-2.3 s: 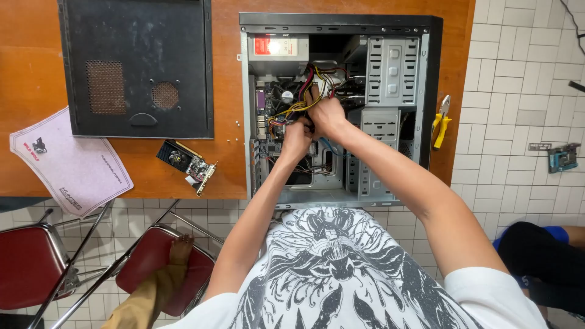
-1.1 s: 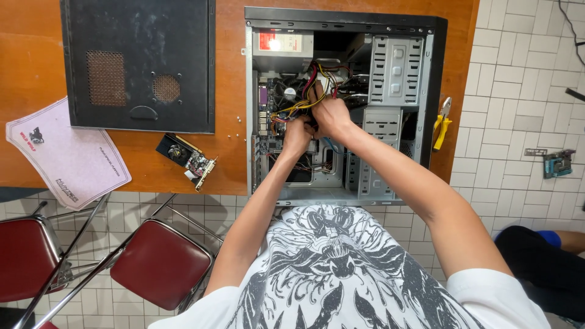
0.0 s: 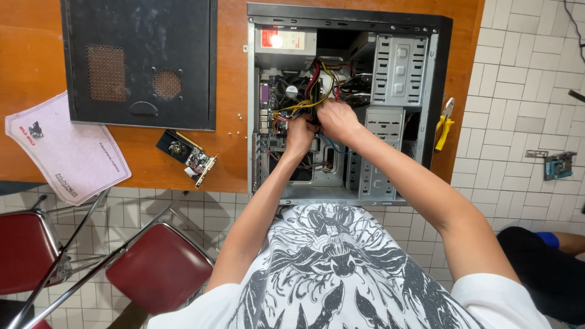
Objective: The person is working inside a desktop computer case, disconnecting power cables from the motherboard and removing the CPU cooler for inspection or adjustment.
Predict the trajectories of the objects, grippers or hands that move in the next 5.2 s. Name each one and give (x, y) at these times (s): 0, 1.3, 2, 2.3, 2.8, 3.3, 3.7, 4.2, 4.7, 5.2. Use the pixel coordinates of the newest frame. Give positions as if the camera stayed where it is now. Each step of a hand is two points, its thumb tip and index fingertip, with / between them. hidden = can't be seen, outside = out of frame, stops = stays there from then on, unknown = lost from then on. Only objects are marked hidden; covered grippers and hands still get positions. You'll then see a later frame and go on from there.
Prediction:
green RAM stick: hidden hidden (303, 127) (294, 137) (289, 144) stops
left hand: (318, 127)/(313, 120) (311, 120)/(314, 118) (300, 146)/(298, 144) (290, 155)/(289, 152) (284, 160)/(283, 155) stops
right hand: (323, 125)/(326, 116) (319, 121)/(313, 88) (320, 135)/(312, 85) (313, 139)/(314, 96) (318, 134)/(311, 87) (316, 132)/(310, 86) (316, 132)/(310, 85) (316, 133)/(311, 85) (319, 133)/(311, 87) (314, 135)/(311, 89)

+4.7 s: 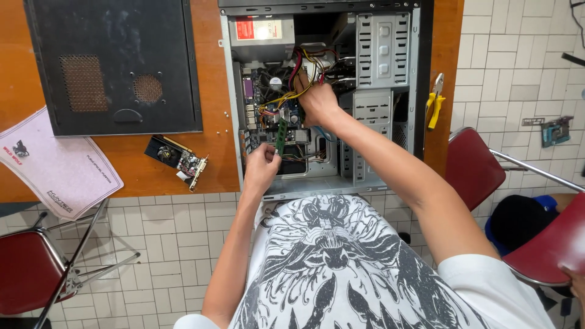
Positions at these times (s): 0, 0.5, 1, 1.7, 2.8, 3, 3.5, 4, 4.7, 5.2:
right hand: (309, 125)/(296, 79) (303, 127)/(295, 80) (309, 127)/(300, 87) (310, 123)/(298, 87) (307, 127)/(299, 88) (308, 126)/(298, 87) (306, 126)/(296, 83) (299, 124)/(298, 73) (299, 124)/(304, 91) (302, 122)/(300, 77)

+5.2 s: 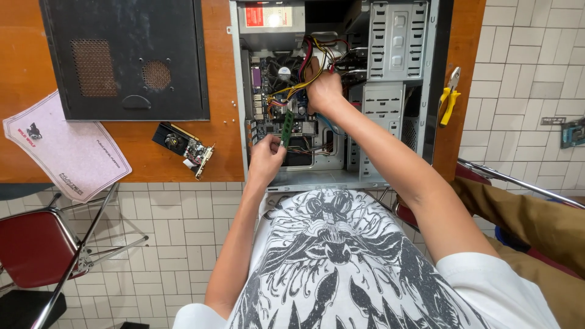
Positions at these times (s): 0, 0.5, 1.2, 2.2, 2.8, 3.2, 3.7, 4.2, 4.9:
green RAM stick: (287, 129) (287, 129) (287, 129) (288, 128) (288, 127) (289, 126) (292, 127) (303, 131) (320, 146)
left hand: (282, 147)/(282, 147) (282, 149)/(281, 144) (281, 147)/(282, 143) (282, 148)/(282, 143) (282, 148)/(281, 142) (283, 146)/(283, 141) (284, 147)/(285, 142) (305, 149)/(302, 145) (319, 111)/(312, 93)
right hand: (310, 113)/(309, 67) (311, 115)/(309, 75) (306, 89)/(309, 79) (307, 84)/(313, 69) (314, 93)/(315, 74) (311, 88)/(312, 67) (317, 106)/(304, 88) (301, 138)/(303, 132) (318, 146)/(319, 144)

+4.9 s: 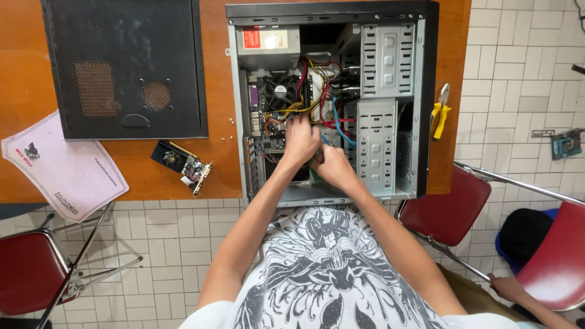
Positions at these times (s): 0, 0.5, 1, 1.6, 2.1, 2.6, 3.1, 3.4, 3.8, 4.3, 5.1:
green RAM stick: (316, 163) (317, 175) (309, 129) (308, 94) (313, 106) (312, 105) (310, 107) (309, 105) (307, 102) (305, 106) hidden
red and blue SATA cables: (336, 123) (334, 125) (329, 111) (337, 122) stops
left hand: (315, 129)/(307, 112) (329, 135)/(330, 129) (350, 131)/(338, 110) (333, 121)/(341, 113) (293, 109)/(293, 106) (286, 105)/(286, 102) stops
right hand: (314, 163)/(315, 161) (317, 169)/(316, 163) (312, 155)/(311, 143) (309, 123)/(315, 101) (311, 121)/(316, 102) (311, 125)/(312, 106) (310, 124)/(311, 106) (310, 123)/(311, 106) (308, 122)/(310, 105) (307, 121)/(309, 92) (314, 137)/(311, 92)

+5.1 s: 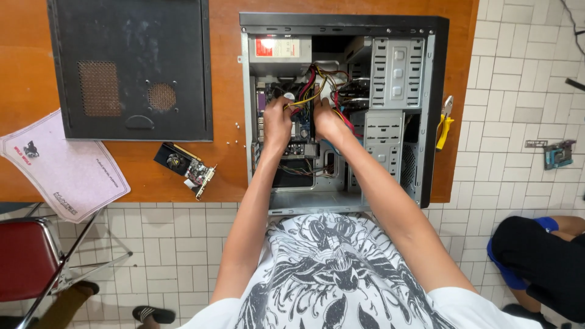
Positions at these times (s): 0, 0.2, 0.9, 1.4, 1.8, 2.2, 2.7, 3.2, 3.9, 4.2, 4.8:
left hand: (293, 105)/(293, 105) (292, 105)/(293, 104) (291, 105)/(293, 104) (293, 106)/(294, 105) (293, 107)/(294, 106) (293, 107)/(294, 106) (293, 107)/(295, 106) (297, 113)/(298, 108) (296, 113)/(297, 109) (295, 113)/(299, 107) (254, 109)/(261, 97)
right hand: (319, 141)/(318, 95) (319, 139)/(318, 101) (319, 141)/(319, 101) (320, 142)/(320, 110) (319, 142)/(320, 111) (321, 143)/(320, 105) (319, 143)/(319, 103) (320, 132)/(316, 108) (312, 121)/(316, 93) (311, 126)/(313, 103) (431, 136)/(432, 137)

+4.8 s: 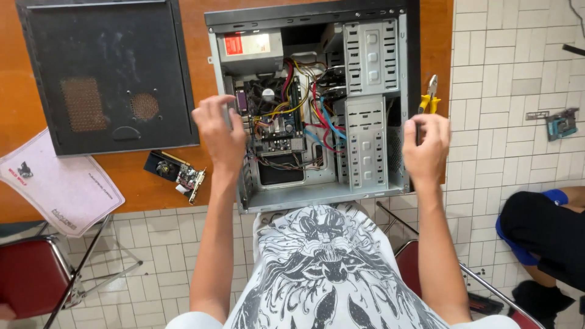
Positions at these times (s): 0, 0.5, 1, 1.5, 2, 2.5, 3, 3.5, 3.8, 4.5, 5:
left hand: (230, 110)/(234, 97) (236, 118)/(224, 106) stops
right hand: (410, 119)/(413, 120) (405, 119)/(416, 113) (407, 121)/(416, 115) (406, 121)/(417, 115) (406, 120)/(417, 114) (406, 120)/(417, 114) (406, 120)/(417, 114) (406, 124)/(417, 117) (431, 124)/(422, 121) (406, 132)/(397, 137) (405, 134)/(396, 139)

